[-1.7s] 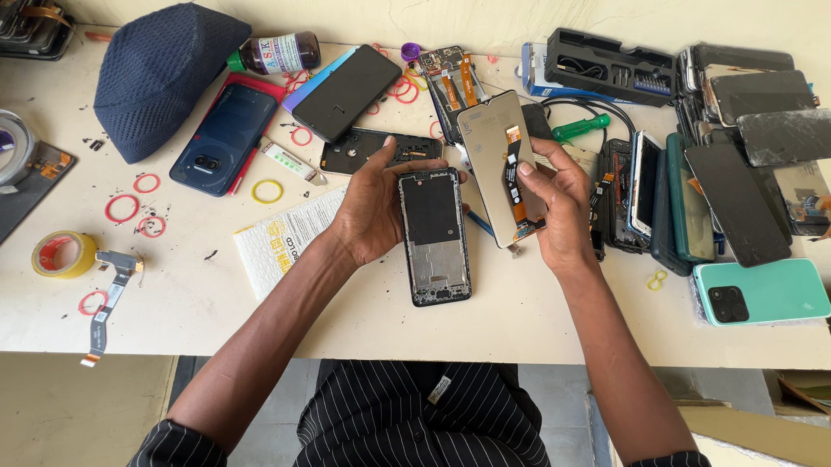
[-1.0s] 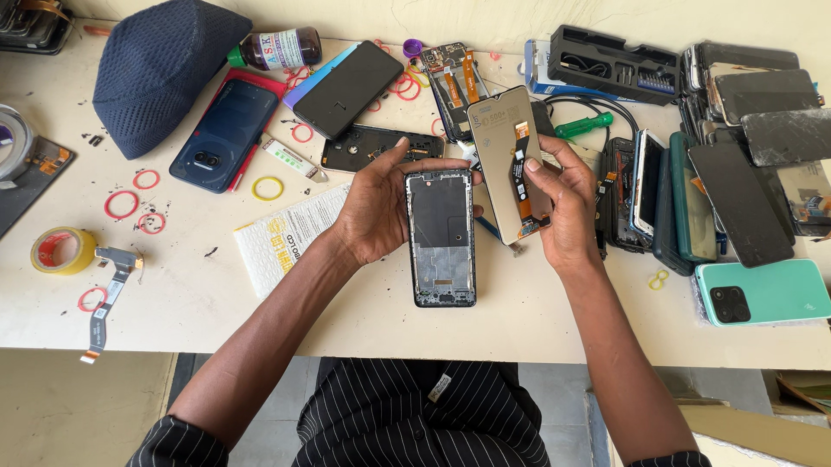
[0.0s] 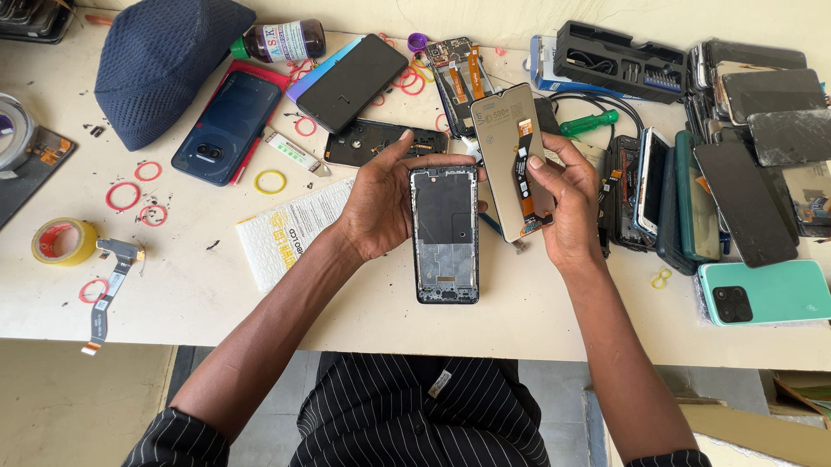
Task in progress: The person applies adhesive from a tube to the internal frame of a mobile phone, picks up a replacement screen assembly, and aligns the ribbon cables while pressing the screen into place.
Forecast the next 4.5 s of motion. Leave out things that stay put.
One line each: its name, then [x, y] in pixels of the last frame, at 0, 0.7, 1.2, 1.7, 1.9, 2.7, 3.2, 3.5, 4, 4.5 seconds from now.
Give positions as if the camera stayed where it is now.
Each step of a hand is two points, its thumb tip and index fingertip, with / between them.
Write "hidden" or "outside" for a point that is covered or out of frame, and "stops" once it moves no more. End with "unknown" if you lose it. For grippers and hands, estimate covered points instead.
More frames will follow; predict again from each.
black phone frame: [445, 233] [446, 234] [447, 231] [436, 213] [437, 215] [466, 268] [463, 261] [446, 240] [437, 227] [435, 226]
replacement screen with ribbon cable: [514, 162] [520, 156] [537, 138] [539, 139] [540, 139] [551, 129] [528, 137] [496, 203] [493, 224] [490, 231]
left hand: [408, 133]/[472, 161] [407, 130]/[475, 162] [412, 166]/[470, 162] [378, 130]/[453, 131] [381, 136]/[448, 136] [437, 157]/[524, 181] [435, 152]/[516, 175] [412, 141]/[491, 146] [401, 137]/[472, 138] [407, 141]/[470, 143]
right hand: [534, 162]/[527, 140] [541, 156]/[537, 133] [580, 139]/[554, 111] [585, 136]/[531, 114] [579, 141]/[530, 118] [591, 138]/[541, 112] [556, 152]/[540, 124] [496, 191]/[485, 164] [491, 204]/[481, 182] [491, 202]/[485, 182]

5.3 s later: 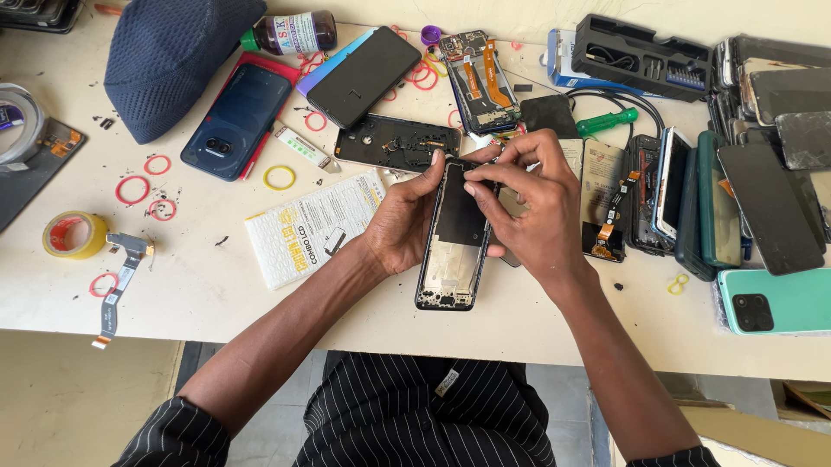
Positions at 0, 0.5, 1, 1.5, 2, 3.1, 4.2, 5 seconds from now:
black phone frame: [456, 233] [448, 222] [443, 219] [435, 211] [425, 199] [432, 197] [445, 171] [448, 175]
replacement screen with ribbon cable: [509, 208] [509, 208] [509, 208] [509, 208] [509, 208] [519, 189] [561, 153] [555, 146]
left hand: [434, 148]/[492, 153] [410, 133]/[478, 125] [402, 132]/[471, 121] [396, 123]/[469, 118] [388, 130]/[442, 109] [378, 120]/[444, 98] [382, 95]/[441, 60] [398, 102]/[457, 76]
right hand: [469, 191]/[470, 172] [531, 154]/[533, 155] [521, 164]/[517, 150] [519, 161]/[517, 174] [587, 161]/[576, 130] [524, 175]/[520, 153] [597, 128]/[540, 119] [588, 140]/[535, 120]

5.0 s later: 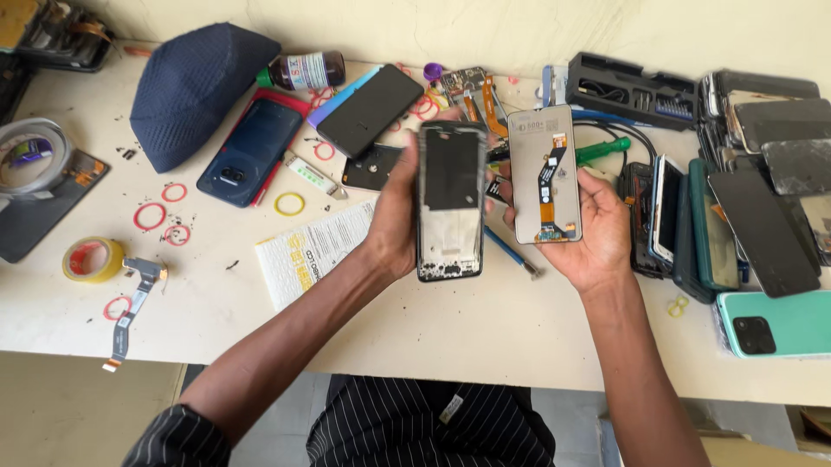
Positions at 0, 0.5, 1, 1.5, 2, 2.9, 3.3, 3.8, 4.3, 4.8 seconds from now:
black phone frame: [451, 201] [445, 199] [434, 179] [422, 174] [453, 189] [441, 172] [460, 195] stops
replacement screen with ribbon cable: [544, 174] [534, 167] [508, 156] [501, 172] [507, 190] [492, 183] [489, 186] [480, 183] [486, 194] [482, 196]
left hand: [404, 136]/[458, 112] [403, 142]/[427, 121] [388, 141]/[405, 105] [378, 144]/[388, 101] [445, 166]/[429, 110] [436, 162]/[407, 100] [448, 171]/[435, 121] stops
right hand: [582, 169]/[532, 150] [552, 185]/[531, 145] [529, 209]/[525, 164] [517, 218]/[518, 172] [517, 212]/[525, 153] [502, 224]/[516, 161] [499, 223]/[506, 161] [492, 231]/[504, 164] stops

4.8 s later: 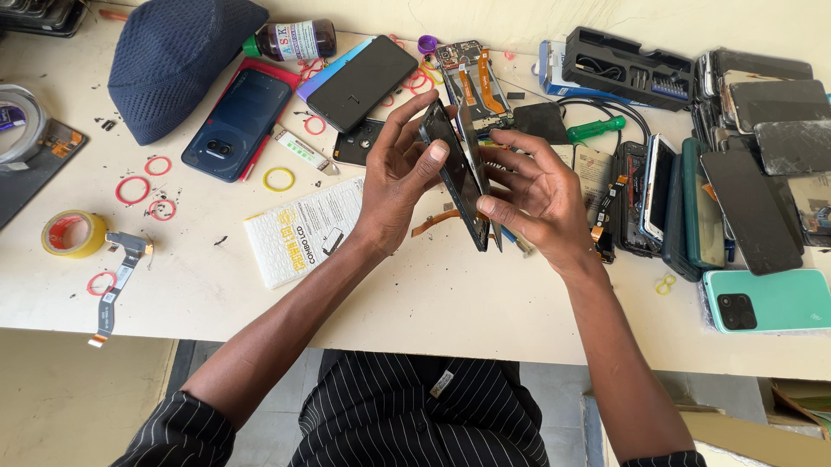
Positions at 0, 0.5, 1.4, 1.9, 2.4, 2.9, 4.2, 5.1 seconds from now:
black phone frame: [456, 176] [454, 179] [456, 181] [456, 181] [454, 182] [453, 186] [463, 208] [463, 205]
replacement screen with ribbon cable: [476, 169] [470, 171] [466, 176] [464, 177] [460, 181] [459, 185] [463, 209] [463, 205]
left hand: [443, 148]/[431, 95] [442, 150]/[429, 97] [448, 153]/[436, 101] [446, 152]/[435, 101] [444, 154]/[437, 104] [447, 156]/[440, 107] [466, 165]/[482, 149] [455, 147]/[477, 154]
right hand: [481, 206]/[495, 135] [471, 213]/[489, 138] [464, 214]/[484, 140] [460, 212]/[477, 143] [455, 221]/[468, 154] [456, 224]/[460, 167] [486, 170]/[497, 150] [483, 160]/[493, 145]

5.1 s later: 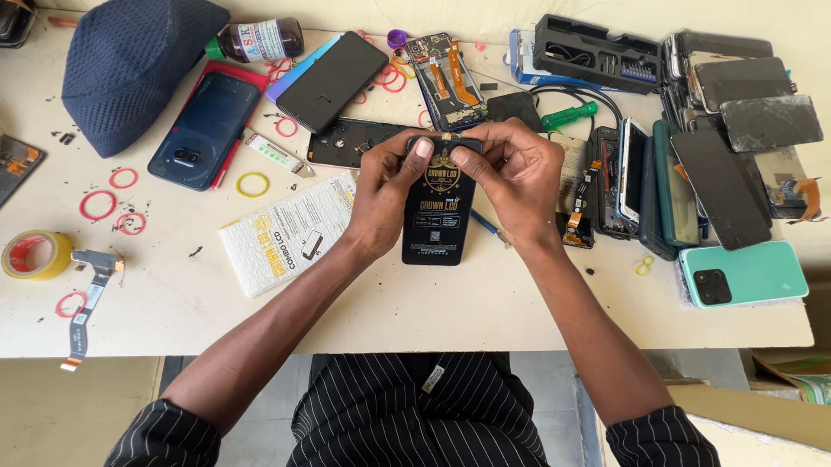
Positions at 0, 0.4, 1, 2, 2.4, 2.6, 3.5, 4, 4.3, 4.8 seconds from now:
black phone frame: [440, 200] [445, 200] [447, 197] [462, 180] [454, 164] [458, 156] [451, 150] [449, 146] [454, 143] [431, 161]
replacement screen with ribbon cable: [440, 200] [445, 200] [447, 197] [462, 180] [454, 164] [458, 156] [451, 150] [449, 146] [454, 143] [431, 161]
left hand: [427, 142]/[450, 148] [432, 151]/[450, 147] [440, 152]/[456, 137] [443, 188]/[440, 138] [437, 175]/[433, 117] [446, 207]/[440, 122] [446, 220]/[436, 114] [447, 215]/[430, 101] [451, 188]/[417, 111] [418, 153]/[412, 124]
right hand: [457, 154]/[465, 138] [460, 156]/[469, 137] [469, 165]/[475, 137] [479, 164]/[479, 147] [468, 178]/[466, 161] [473, 170]/[471, 157] [470, 198]/[467, 166] [461, 224]/[457, 164] [468, 219]/[465, 160] [453, 213]/[472, 159]

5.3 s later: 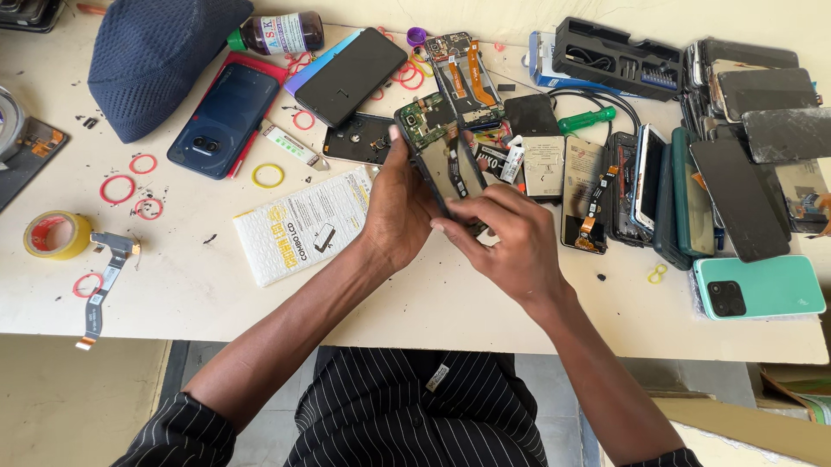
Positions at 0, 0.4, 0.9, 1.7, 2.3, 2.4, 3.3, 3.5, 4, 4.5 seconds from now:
black phone frame: [443, 158] [454, 182] [454, 194] [457, 198] [470, 190] [471, 190] [477, 185] [478, 184] [476, 186] [468, 190]
left hand: [392, 124]/[460, 126] [454, 160]/[450, 141] [468, 181]/[457, 151] [478, 185]/[464, 151] [485, 192]/[467, 150] [484, 193]/[464, 147] [484, 199]/[478, 158] [483, 200]/[478, 157] [483, 200]/[476, 158] [485, 194]/[468, 159]
right hand: [443, 228]/[457, 210] [473, 200]/[487, 147] [484, 175]/[493, 147] [485, 180]/[489, 172] [496, 183]/[507, 173] [498, 182]/[509, 173] [505, 186]/[531, 161] [503, 187]/[522, 162] [504, 189]/[524, 164] [489, 185]/[503, 153]

